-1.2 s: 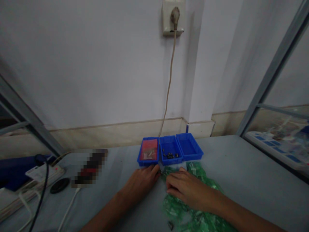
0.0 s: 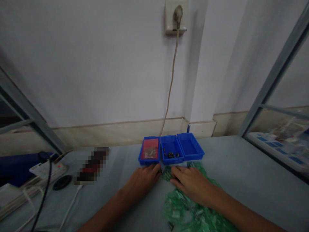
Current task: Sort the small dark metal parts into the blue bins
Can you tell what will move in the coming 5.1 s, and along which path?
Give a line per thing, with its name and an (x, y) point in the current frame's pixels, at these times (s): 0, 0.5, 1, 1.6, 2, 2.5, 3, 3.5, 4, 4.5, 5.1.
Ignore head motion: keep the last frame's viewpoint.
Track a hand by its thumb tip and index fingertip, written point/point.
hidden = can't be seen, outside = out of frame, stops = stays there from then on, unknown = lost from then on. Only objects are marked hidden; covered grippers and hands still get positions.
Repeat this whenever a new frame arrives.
right hand: (173, 181)/(173, 178) (183, 184)/(175, 189) (198, 203)/(183, 191) (184, 183)/(180, 187) (181, 176)/(176, 176) (178, 144)/(178, 150) (181, 146)/(183, 155) (179, 151)/(180, 149) (183, 146)/(182, 154) (184, 145)/(189, 156) (177, 155)/(178, 154)

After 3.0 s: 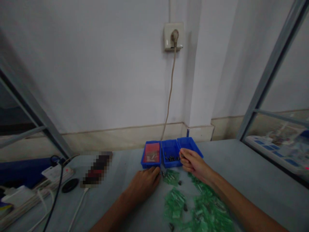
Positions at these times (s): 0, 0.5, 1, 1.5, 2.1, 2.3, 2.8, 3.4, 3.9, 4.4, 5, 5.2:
right hand: (181, 150)/(182, 158) (179, 154)/(180, 152) (182, 149)/(182, 157) (183, 148)/(188, 159) (177, 158)/(177, 157) (177, 160)/(177, 158) (183, 151)/(181, 151) (180, 153)/(179, 149) (175, 160)/(178, 156) (177, 157)/(178, 156) (181, 154)/(179, 155) (182, 153)/(181, 158)

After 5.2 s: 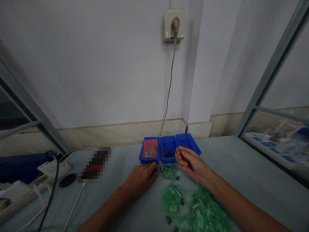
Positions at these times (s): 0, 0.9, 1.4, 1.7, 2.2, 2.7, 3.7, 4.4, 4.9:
small dark metal part: hidden (182, 149) (178, 150) (177, 151) (182, 152) (187, 148) (183, 150) (171, 158) hidden
right hand: (180, 149)/(179, 154) (180, 147)/(182, 155) (177, 152)/(178, 152) (178, 152)/(177, 150) (181, 149)/(181, 154) (185, 145)/(192, 155) (181, 146)/(184, 154) (170, 160)/(175, 158) (173, 157)/(170, 161)

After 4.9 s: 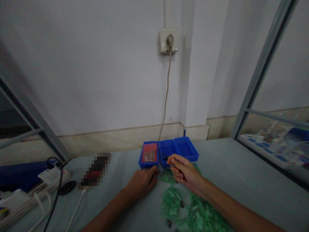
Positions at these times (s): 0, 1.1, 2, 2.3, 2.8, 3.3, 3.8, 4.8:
right hand: (171, 159)/(169, 163) (173, 159)/(173, 160) (176, 153)/(178, 164) (176, 153)/(180, 164) (171, 161)/(172, 159) (173, 156)/(173, 162) (176, 152)/(176, 159) (176, 152)/(176, 161)

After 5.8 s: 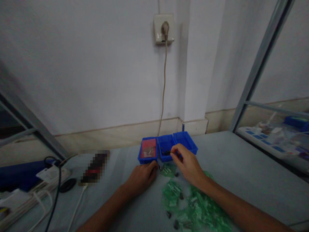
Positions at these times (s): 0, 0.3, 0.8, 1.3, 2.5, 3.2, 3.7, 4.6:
left hand: (155, 170)/(157, 170) (155, 171)/(157, 169) (155, 171)/(157, 170) (155, 171)/(157, 170) (157, 171)/(161, 163) (159, 171)/(157, 171) (159, 171)/(162, 168) (158, 170)/(157, 170)
right hand: (173, 155)/(171, 155) (174, 148)/(174, 151) (175, 154)/(172, 153) (171, 161)/(170, 161) (173, 160)/(171, 163) (173, 155)/(171, 158) (173, 149)/(174, 154) (176, 145)/(178, 151)

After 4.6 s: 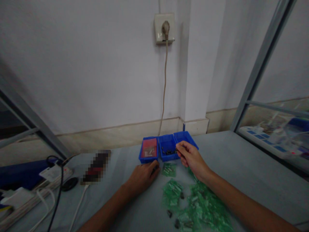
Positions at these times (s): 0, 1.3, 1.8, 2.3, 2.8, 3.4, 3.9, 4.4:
left hand: (159, 169)/(158, 169) (156, 175)/(158, 171) (159, 172)/(157, 171) stops
right hand: (177, 144)/(178, 151) (176, 147)/(177, 146) (176, 147)/(176, 147) (178, 143)/(177, 145) (176, 147)/(176, 145) (178, 144)/(177, 145) (171, 154)/(172, 153) (175, 148)/(172, 149)

